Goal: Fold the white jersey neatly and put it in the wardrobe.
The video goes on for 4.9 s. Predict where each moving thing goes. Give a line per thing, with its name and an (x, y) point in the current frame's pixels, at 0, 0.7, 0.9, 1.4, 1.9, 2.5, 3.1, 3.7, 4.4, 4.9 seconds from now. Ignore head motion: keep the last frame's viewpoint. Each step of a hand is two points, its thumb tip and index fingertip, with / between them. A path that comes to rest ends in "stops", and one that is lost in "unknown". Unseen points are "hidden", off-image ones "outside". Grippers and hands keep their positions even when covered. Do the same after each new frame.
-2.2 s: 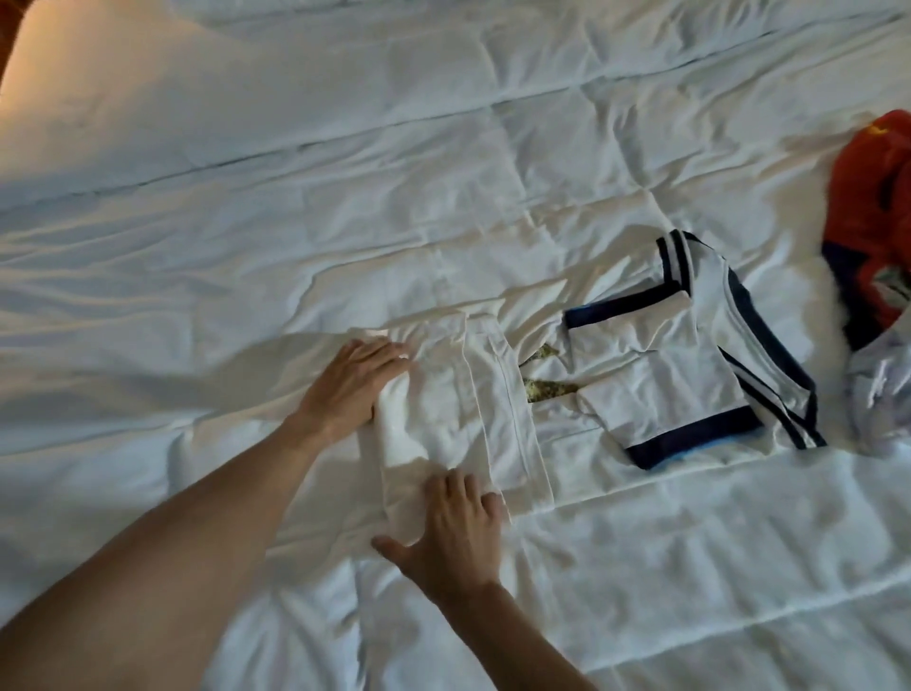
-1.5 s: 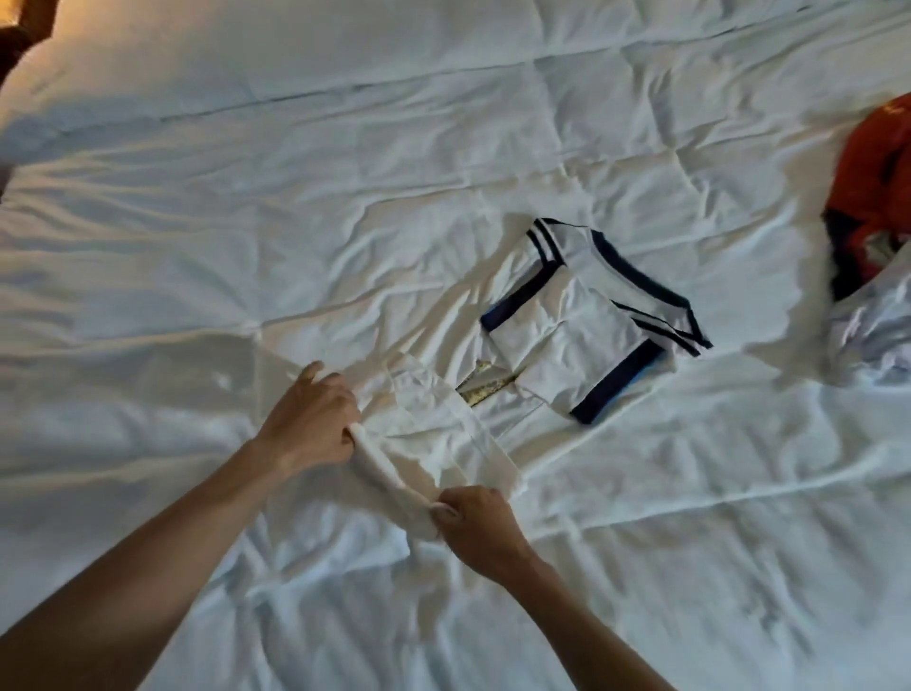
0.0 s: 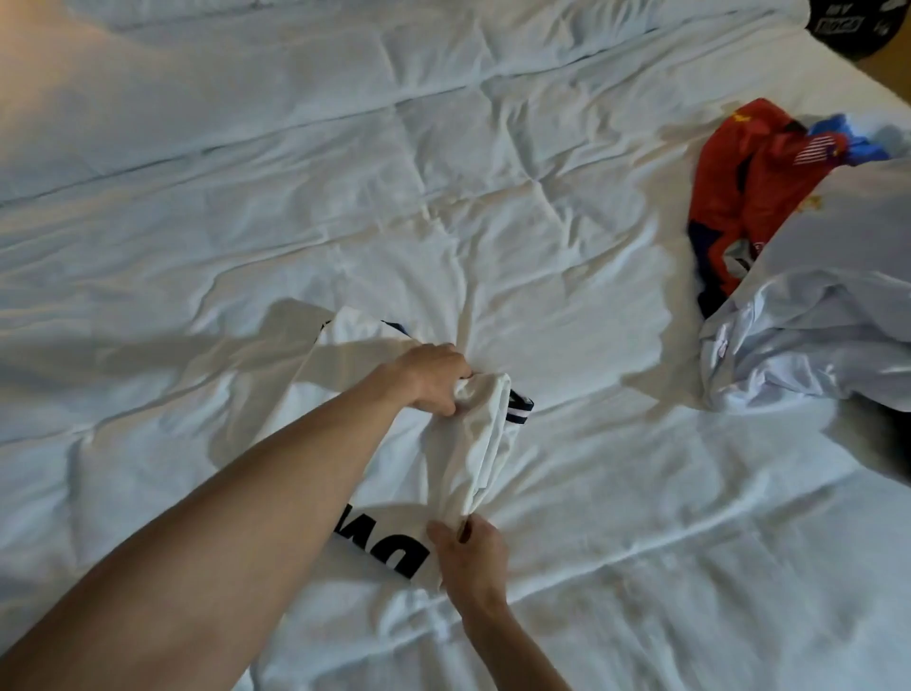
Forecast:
white jersey with navy trim: (406, 449) (425, 365) (360, 495) (261, 584) (264, 574) (267, 568) (262, 566) (260, 586) (280, 576) (284, 573)
left hand: (448, 403)/(457, 389) (383, 277)/(400, 294) (292, 430)/(268, 404) (113, 592)/(130, 605) (101, 603)/(113, 616) outside (147, 681)/outside (213, 614)/(161, 585) (148, 595)/(154, 613) (177, 583)/(183, 577)
right hand: (430, 526)/(438, 538) (420, 499)/(457, 487) (269, 636)/(292, 603) (366, 532)/(394, 495) (347, 431)/(354, 443) (398, 542)/(406, 557) (394, 544)/(383, 552) (298, 584)/(303, 512) (333, 492)/(390, 458) (350, 492)/(364, 488)

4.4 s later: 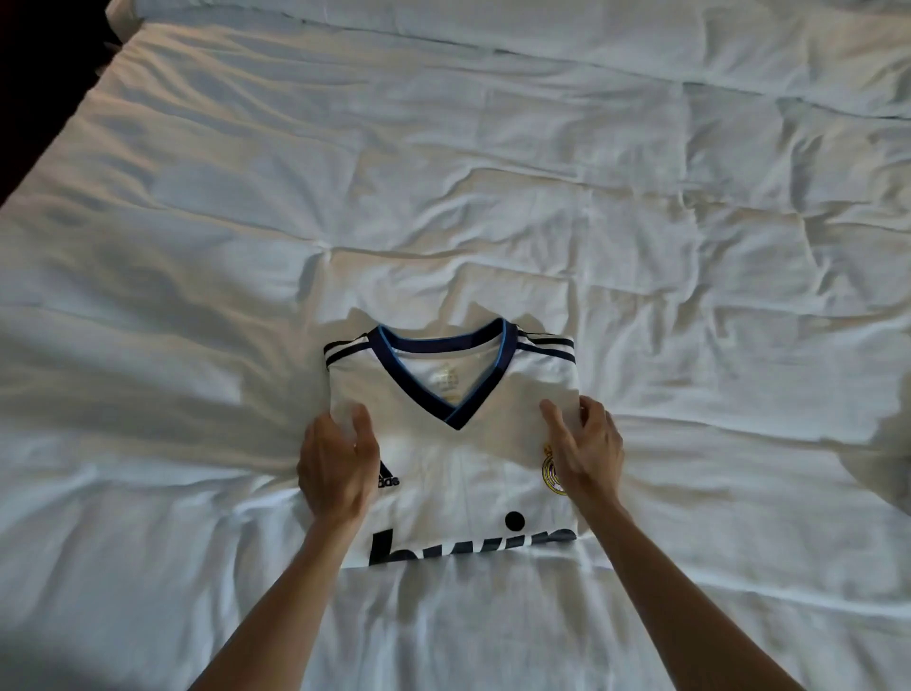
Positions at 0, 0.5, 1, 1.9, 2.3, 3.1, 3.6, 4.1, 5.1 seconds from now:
white jersey with navy trim: (458, 449) (459, 448) outside hidden hidden hidden hidden hidden hidden
left hand: (353, 407)/(338, 424) (381, 410)/(378, 407) outside unknown
right hand: (550, 403)/(575, 400) (539, 411)/(544, 414) outside unknown

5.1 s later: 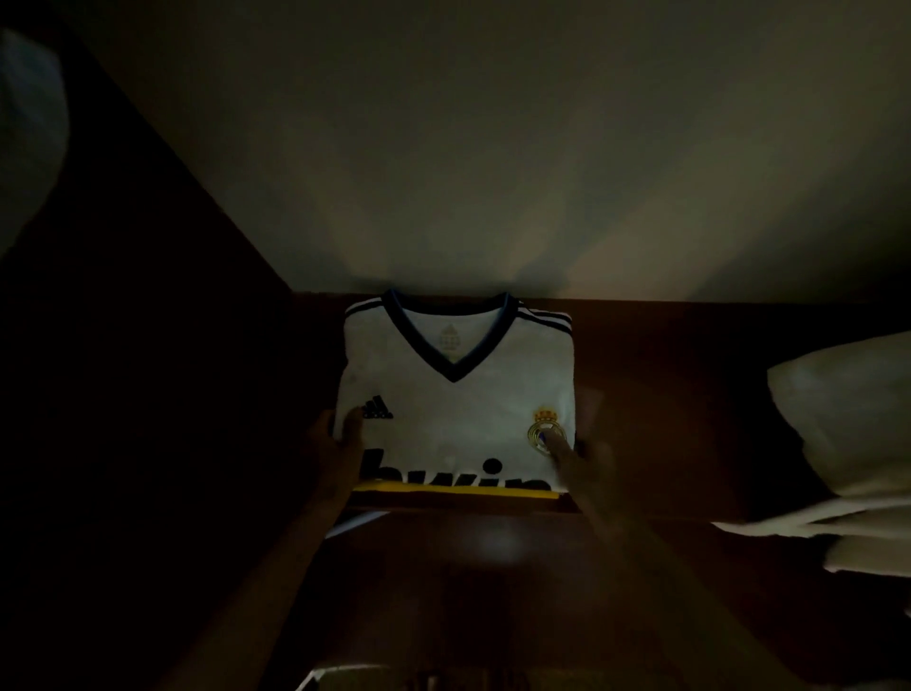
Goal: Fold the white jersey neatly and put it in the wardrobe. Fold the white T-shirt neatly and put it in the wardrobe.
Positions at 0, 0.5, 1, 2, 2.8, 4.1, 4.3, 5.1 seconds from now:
left hand: (355, 412)/(349, 411) (435, 413)/(417, 378) (446, 350)/(431, 300) unknown
right hand: (548, 433)/(544, 432) (469, 423)/(487, 376) (510, 359)/(518, 323) unknown

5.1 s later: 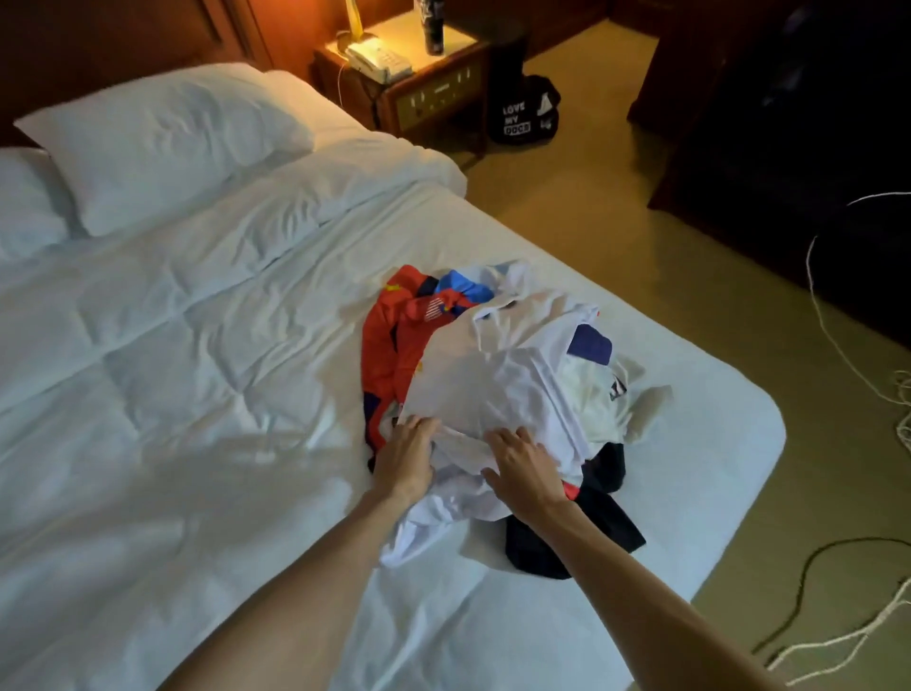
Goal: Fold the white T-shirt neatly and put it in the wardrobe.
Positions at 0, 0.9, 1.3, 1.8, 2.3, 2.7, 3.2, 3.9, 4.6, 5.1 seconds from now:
plain white T-shirt: (491, 399) (173, 649) hidden hidden hidden hidden hidden hidden hidden hidden
left hand: (421, 449)/(436, 421) outside unknown
right hand: (486, 468)/(487, 435) outside unknown

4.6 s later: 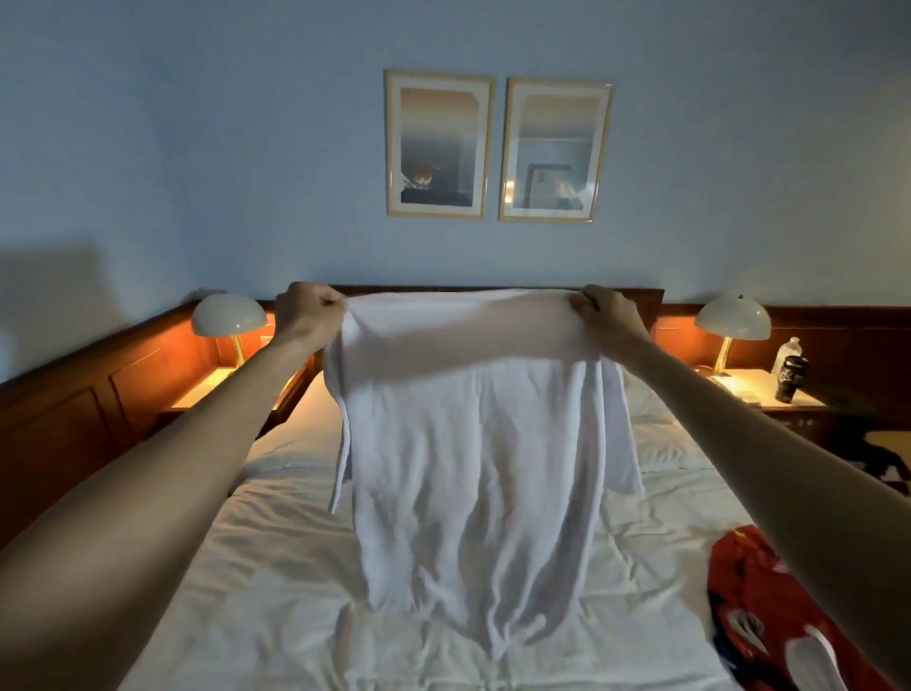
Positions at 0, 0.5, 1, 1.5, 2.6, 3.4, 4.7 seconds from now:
plain white T-shirt: (477, 456) (359, 480) (476, 575) outside (506, 665) outside outside
left hand: (335, 303)/(346, 305) (252, 307)/(260, 305) (520, 385)/(528, 387) (598, 573)/(605, 576) outside outside (431, 659)/(432, 646)
right hand: (577, 298)/(576, 318) (389, 416)/(396, 434) (587, 538)/(577, 535) outside outside outside (485, 662)/(479, 638)

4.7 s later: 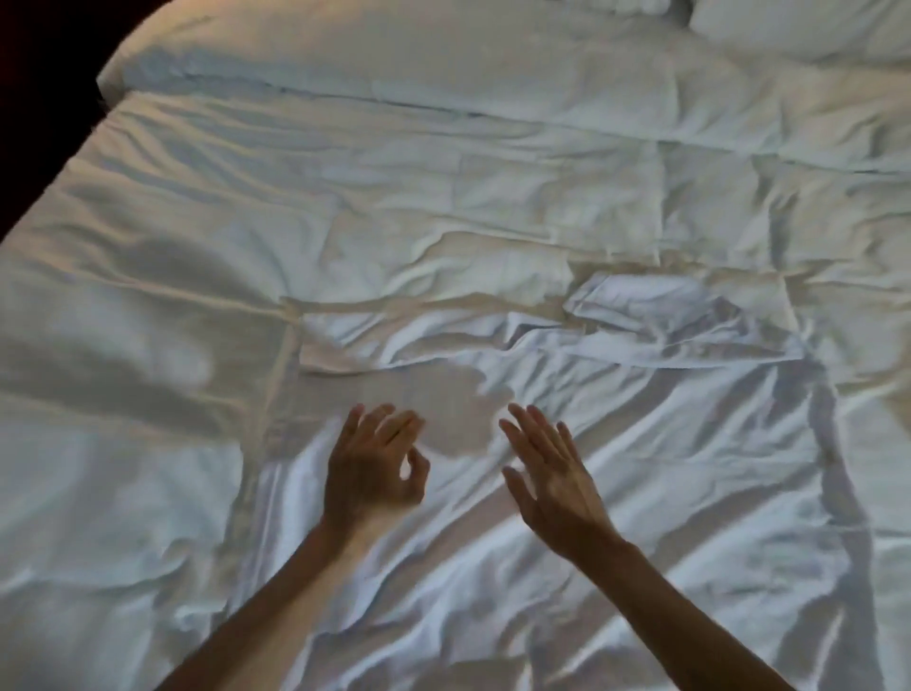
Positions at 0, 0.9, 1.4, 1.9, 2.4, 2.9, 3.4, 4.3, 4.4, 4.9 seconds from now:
plain white T-shirt: (548, 499) (522, 470) (488, 432) stops
left hand: (409, 450)/(417, 424) (578, 380)/(584, 372) (609, 371)/(608, 340) (605, 372)/(603, 340) (584, 487)/(575, 437) (584, 609)/(569, 541) (612, 656)/(601, 583) (344, 574)/(304, 534) (446, 546)/(426, 489) (408, 367)/(400, 337)
right hand: (510, 463)/(504, 422) (655, 301)/(654, 291) (662, 329)/(663, 297) (698, 424)/(704, 383) (767, 558)/(809, 533) outside/(731, 638) outside (510, 583)/(519, 526) (503, 538)/(507, 487) (480, 366)/(486, 330)

